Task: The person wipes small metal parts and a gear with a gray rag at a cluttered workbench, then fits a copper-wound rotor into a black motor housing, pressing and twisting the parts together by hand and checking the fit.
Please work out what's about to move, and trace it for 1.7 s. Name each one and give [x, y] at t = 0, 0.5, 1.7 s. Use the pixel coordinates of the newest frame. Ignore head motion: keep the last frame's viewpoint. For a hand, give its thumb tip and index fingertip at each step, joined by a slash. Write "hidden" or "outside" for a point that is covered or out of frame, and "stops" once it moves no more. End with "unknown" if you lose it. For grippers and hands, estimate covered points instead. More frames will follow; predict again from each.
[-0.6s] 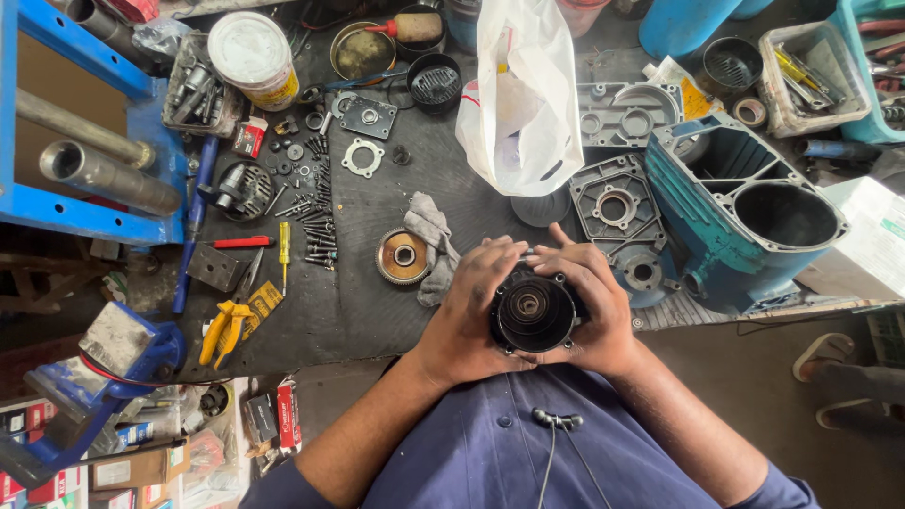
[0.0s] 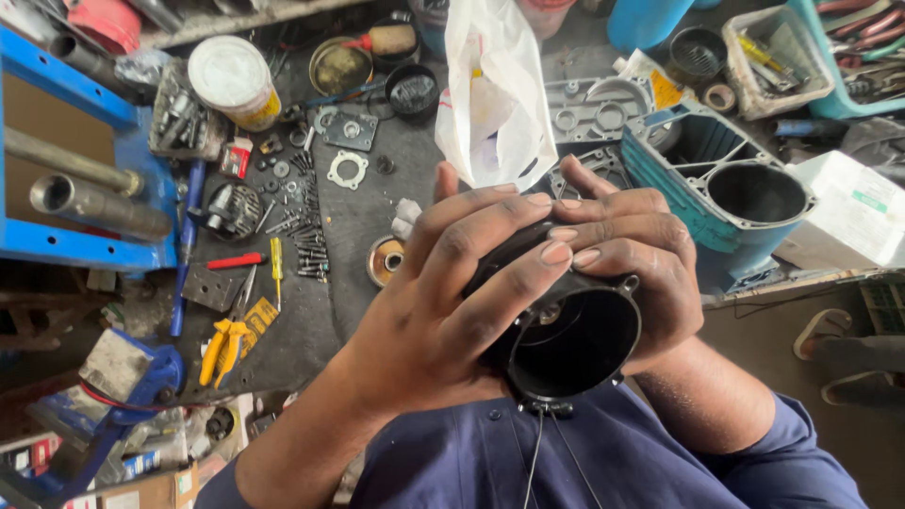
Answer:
black cylindrical motor housing: [559, 322] [583, 362] [584, 384]
left hand: [573, 368]/[561, 255] [594, 340]/[608, 319] [603, 371]/[613, 340]
right hand: [552, 285]/[586, 252] [594, 311]/[626, 280] [598, 332]/[632, 300]

